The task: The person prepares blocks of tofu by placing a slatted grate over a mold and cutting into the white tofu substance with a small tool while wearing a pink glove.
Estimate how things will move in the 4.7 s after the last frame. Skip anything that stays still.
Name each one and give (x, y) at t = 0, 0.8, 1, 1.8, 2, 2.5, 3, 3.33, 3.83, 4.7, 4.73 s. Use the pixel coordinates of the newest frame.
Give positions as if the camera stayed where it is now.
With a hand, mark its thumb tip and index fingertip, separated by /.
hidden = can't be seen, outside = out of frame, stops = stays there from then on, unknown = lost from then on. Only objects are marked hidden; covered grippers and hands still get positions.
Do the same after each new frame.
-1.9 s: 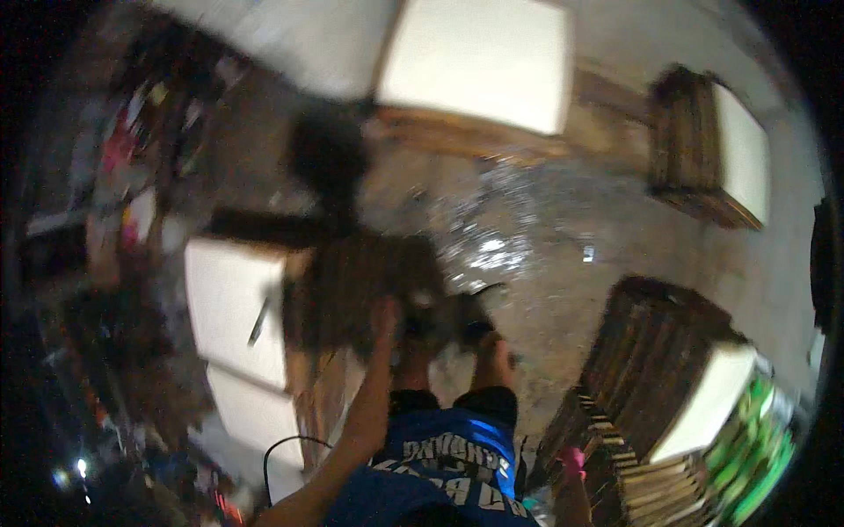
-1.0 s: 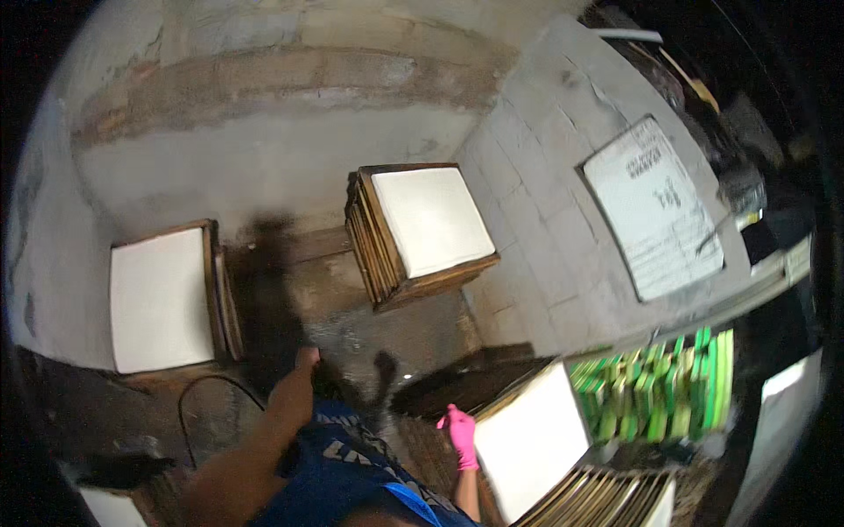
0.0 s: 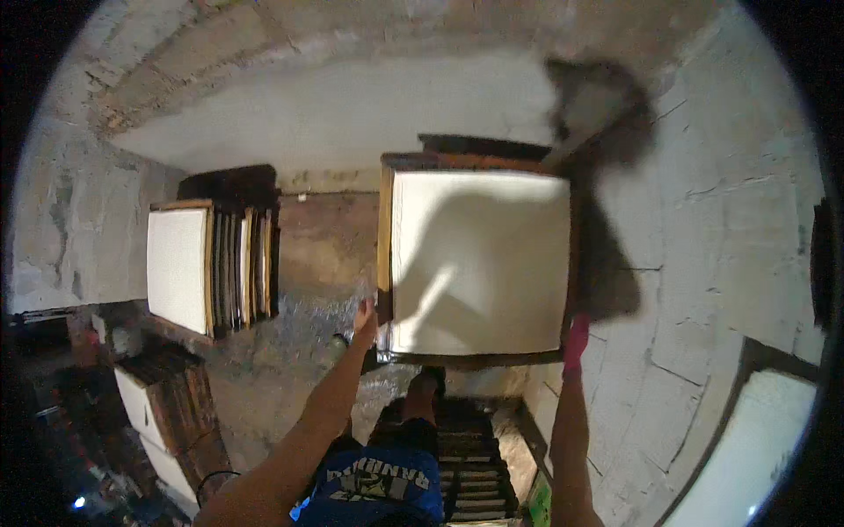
wooden tray of white tofu: (477, 261) (346, 266) (229, 286) (96, 366) (107, 409) (126, 456) (131, 457) (135, 454) (132, 451) (141, 460) (141, 460)
left hand: (354, 293)/(351, 296) (257, 304)/(287, 313) (162, 338)/(205, 338) (104, 440)/(118, 430) (117, 469)/(125, 458) (145, 496)/(152, 487) (149, 491)/(154, 488) (159, 491)/(167, 486) (169, 496)/(173, 492) (174, 505)/(175, 503) (173, 505)/(175, 503)
right hand: (554, 317)/(562, 307) (440, 216)/(436, 211) (271, 219)/(281, 212) (100, 334)/(108, 326) (94, 355)/(100, 348) (102, 407)/(106, 403) (112, 414)/(117, 412) (121, 415)/(128, 413) (123, 419)/(132, 417) (145, 440)/(144, 438) (145, 440)/(144, 438)

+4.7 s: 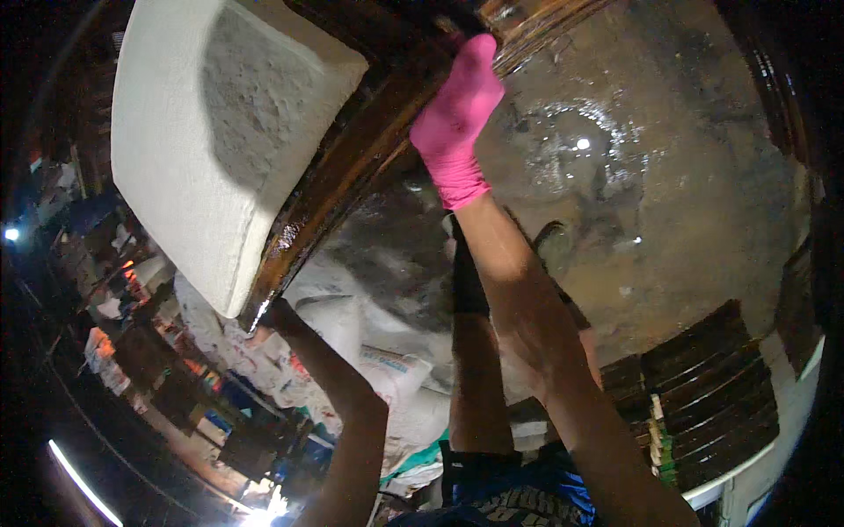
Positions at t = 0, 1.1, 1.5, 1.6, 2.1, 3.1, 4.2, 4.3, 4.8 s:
left hand: (241, 304)/(244, 293) (285, 290)/(294, 285) (456, 270)/(462, 267) (447, 269)/(456, 264) (463, 264)/(467, 264) (757, 136)/(739, 126) (796, 158)/(777, 158) unknown
right hand: (452, 50)/(437, 39) (619, 292)/(628, 272) (750, 142)/(764, 112) unknown

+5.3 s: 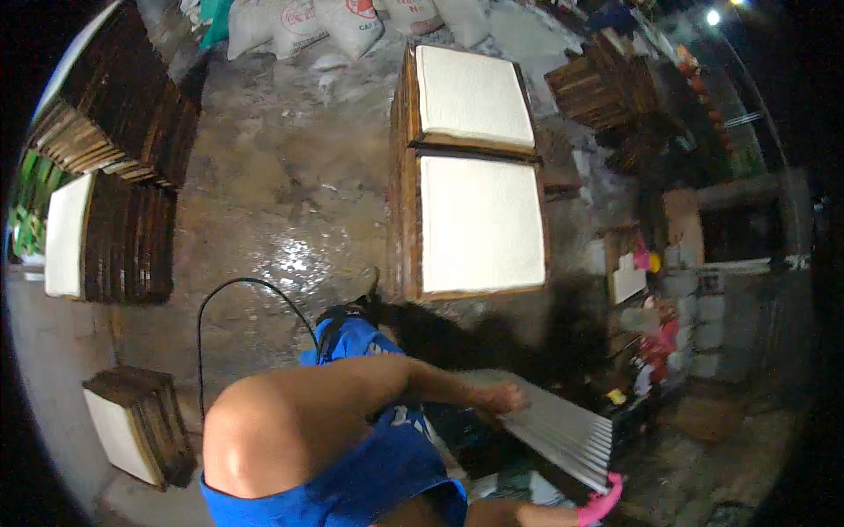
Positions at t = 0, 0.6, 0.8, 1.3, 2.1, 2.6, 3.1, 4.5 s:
slatted metal grate: (547, 428) (659, 297) (605, 228) (480, 248) (462, 239) (467, 245) (472, 241) (485, 238)
small dark-handled knife: hidden hidden hidden (574, 268) (548, 262) (554, 294) (555, 290) (478, 209)
left hand: (504, 424)/(531, 413) (605, 266)/(609, 260) (537, 200)/(542, 203) (447, 234)/(433, 224) (437, 238)/(425, 225) (435, 305)/(425, 297) (435, 306)/(425, 297) (437, 219)/(428, 205)
right hand: (620, 487)/(618, 482) (681, 402)/(699, 393) (657, 341)/(665, 331) (563, 268)/(563, 270) (550, 264)/(549, 266) (545, 297)/(549, 297) (547, 295)/(553, 292) (480, 234)/(480, 222)

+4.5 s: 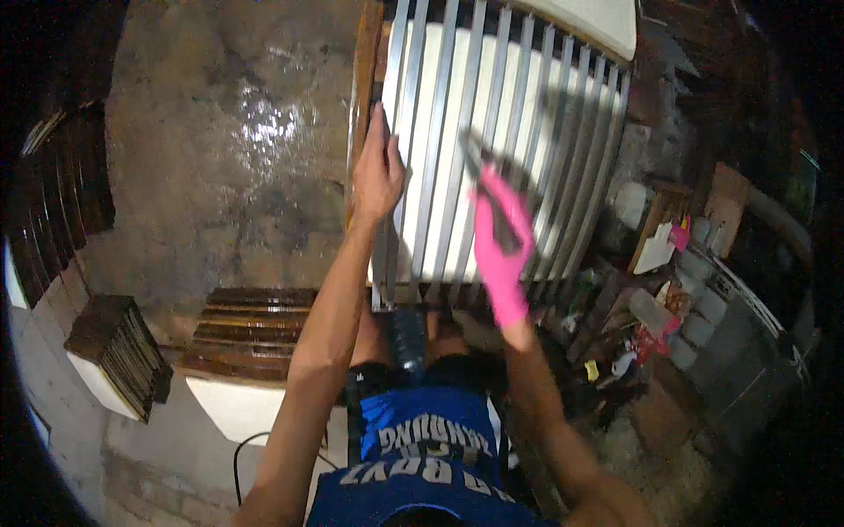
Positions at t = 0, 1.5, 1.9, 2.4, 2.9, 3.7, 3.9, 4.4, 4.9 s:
small dark-handled knife: (477, 169) (520, 100) (554, 157) (542, 308) (521, 316) (594, 213) (613, 97) (633, 147) (599, 308)
left hand: (396, 139)/(381, 106) (391, 136)/(383, 102) (381, 137)/(373, 103) (378, 139)/(371, 107) (374, 141)/(368, 107) (364, 144)/(356, 110) (390, 133)/(387, 101) (373, 137)/(367, 105) (376, 139)/(370, 106)
right hand: (474, 204)/(480, 178) (504, 105)/(516, 87) (541, 169)/(550, 149) (525, 292)/(529, 278) (516, 293)/(522, 281) (582, 225)/(591, 210) (604, 103)/(613, 92) (624, 149)/(631, 135) (589, 290)/(590, 278)

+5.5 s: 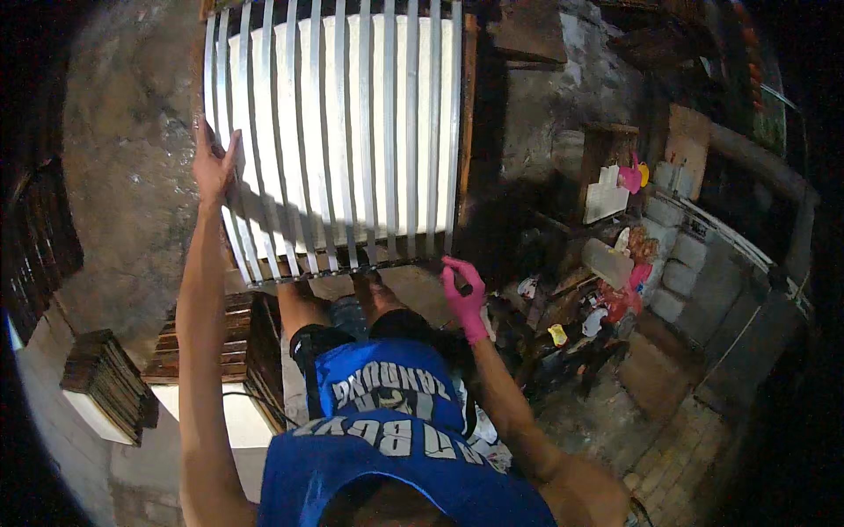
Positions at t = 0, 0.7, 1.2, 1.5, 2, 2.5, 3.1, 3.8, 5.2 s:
slatted metal grate: (336, 134) (127, 243) hidden hidden (74, 174) (94, 45) hidden hidden outside
small dark-handled knife: (455, 278) (442, 279) (434, 280) (369, 257) (342, 211) outside (236, 9) hidden outside
left hand: (234, 131)/(206, 113) (89, 373)/(64, 367) unknown
right hand: (452, 259)/(452, 250) (472, 280)/(470, 286) (426, 280)/(435, 288) (382, 259)/(388, 263) (323, 215)/(326, 214) outside (228, 3)/(221, 13) unknown

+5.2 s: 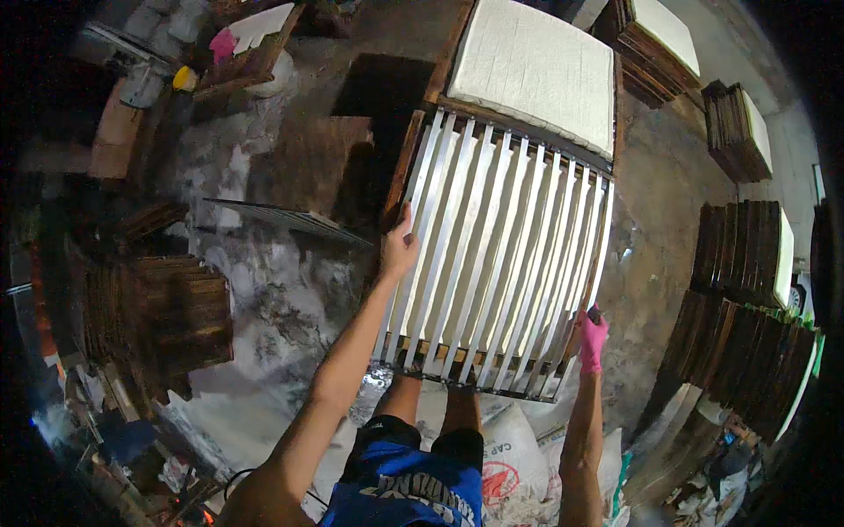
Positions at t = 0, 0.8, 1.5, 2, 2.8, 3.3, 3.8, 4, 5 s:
slatted metal grate: (494, 253) (490, 245) (482, 249) (469, 249) (473, 244) (493, 235) (489, 228) (493, 237) (503, 247)
small dark-handled knife: (593, 315) (577, 305) (562, 344) (545, 373) (634, 344) (461, 168) (482, 166) (456, 233) (518, 164)
left hand: (412, 236)/(408, 204) (391, 224)/(386, 191) (369, 257)/(360, 228) (337, 331)/(325, 317) (371, 246)/(370, 228) (414, 221)/(420, 201) (418, 211)/(417, 181) (413, 212)/(413, 185) (417, 206)/(415, 180)
right hand: (584, 309)/(585, 304) (571, 303)/(582, 291) (557, 344)/(573, 329) (541, 371)/(555, 358) (619, 310)/(637, 289) (452, 163)/(457, 154) (472, 167)/(482, 150) (449, 235)/(458, 221) (512, 162)/(520, 152)

